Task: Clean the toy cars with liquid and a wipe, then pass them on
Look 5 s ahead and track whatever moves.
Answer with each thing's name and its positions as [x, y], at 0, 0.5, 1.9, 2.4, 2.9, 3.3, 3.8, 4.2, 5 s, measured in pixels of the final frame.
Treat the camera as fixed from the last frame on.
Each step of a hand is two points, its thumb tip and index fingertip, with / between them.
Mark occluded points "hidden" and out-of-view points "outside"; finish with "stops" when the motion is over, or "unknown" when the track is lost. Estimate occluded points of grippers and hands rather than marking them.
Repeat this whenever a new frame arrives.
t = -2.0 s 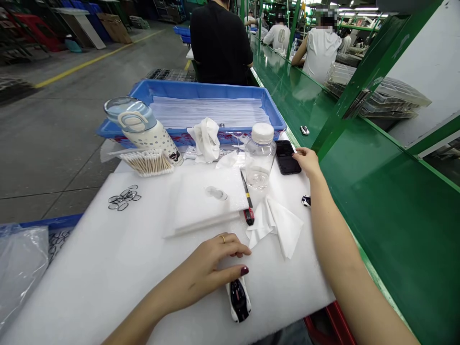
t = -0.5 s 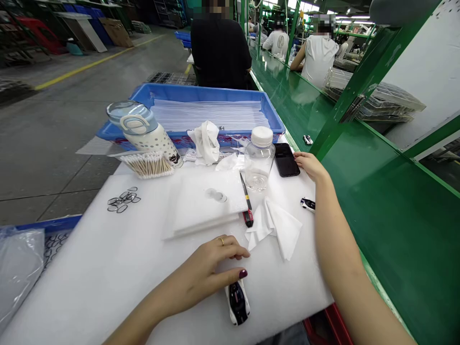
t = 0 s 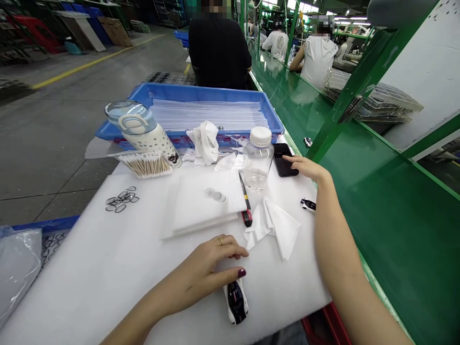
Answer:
white wipe: [274, 226] [274, 226] [272, 224] [282, 241] [332, 265] [283, 138] [333, 151] [342, 173] [338, 139]
clear bottle with white cap: [257, 160] [257, 160] [257, 160] [257, 160] [257, 160] [257, 160] [313, 141] [372, 138] [300, 159]
small black-rimmed toy car part: hidden hidden hidden hidden [149, 325] [151, 323] [126, 343] [182, 316] [216, 313]
left hand: [246, 267]/[251, 263] [240, 283]/[247, 262] unknown
right hand: [291, 169]/[281, 157] [280, 184]/[283, 195] [268, 193]/[269, 201] [283, 215]/[294, 227] [344, 226]/[353, 248] [285, 126]/[285, 132] [361, 125]/[359, 126] [363, 166]/[364, 157] [333, 139]/[342, 128]

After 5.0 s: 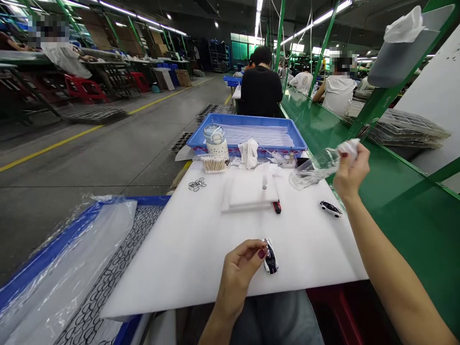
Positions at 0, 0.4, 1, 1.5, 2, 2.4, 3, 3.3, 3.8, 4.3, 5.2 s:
white wipe: [346, 151] [304, 157] [285, 243] [280, 252] [274, 263] [278, 286] [292, 258] [290, 259] [287, 259] [286, 253] [277, 275]
clear bottle with white cap: [320, 167] [290, 163] stops
small black-rimmed toy car part: [264, 246] [260, 247] [253, 252] [256, 256] [253, 262] [258, 267] hidden hidden hidden hidden hidden
left hand: [265, 249]/[267, 248] [258, 247]/[261, 246] [254, 252]/[259, 250] [259, 256]/[260, 253] [251, 263]/[256, 260] [258, 269]/[259, 263] [270, 262]/[271, 255] [269, 261]/[266, 249] [265, 259]/[267, 248] [266, 263]/[273, 241] [266, 259]/[267, 247]
right hand: [344, 152]/[350, 145] [298, 125]/[300, 136] [285, 238]/[281, 240] [277, 258]/[270, 258] [278, 257]/[271, 260] [270, 255]/[262, 279] [279, 250]/[276, 251] [277, 251]/[276, 251] [275, 253]/[275, 252] [285, 248]/[280, 251] [278, 277]/[272, 272]

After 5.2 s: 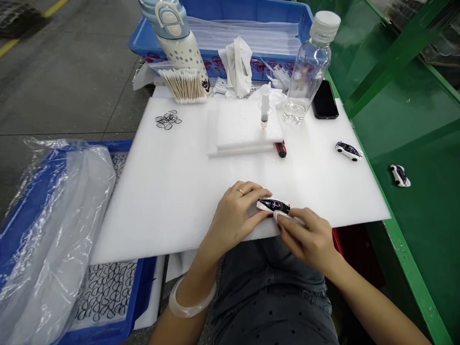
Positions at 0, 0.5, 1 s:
white and black toy car: [274, 206] [274, 204] [403, 190]
white wipe: [280, 218] [334, 163] [334, 163]
left hand: [271, 207]/[272, 195] [257, 196]/[260, 187] [261, 200]/[261, 193]
right hand: [285, 225]/[278, 220] [275, 210]/[266, 186] [404, 168]/[420, 159]

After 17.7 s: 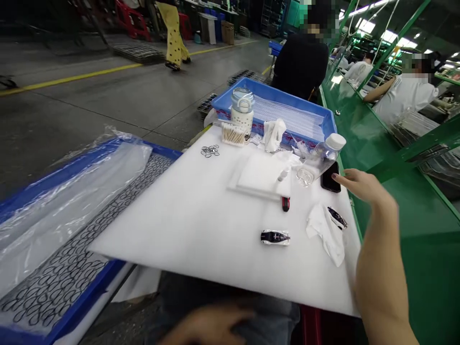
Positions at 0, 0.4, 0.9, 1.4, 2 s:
white and black toy car: [275, 238] [282, 235] [271, 266] [274, 274] [273, 273]
clear plastic syringe: [284, 174] [284, 175] [351, 200] [340, 270] [341, 278]
left hand: outside/[258, 330] [264, 249]/[287, 232] [269, 292]/[279, 259] [280, 286]/[279, 268] [279, 285]/[279, 269]
right hand: [331, 176]/[339, 176] [275, 184]/[276, 189] [315, 217]/[311, 216] [380, 290]/[323, 300] [372, 288]/[318, 303]

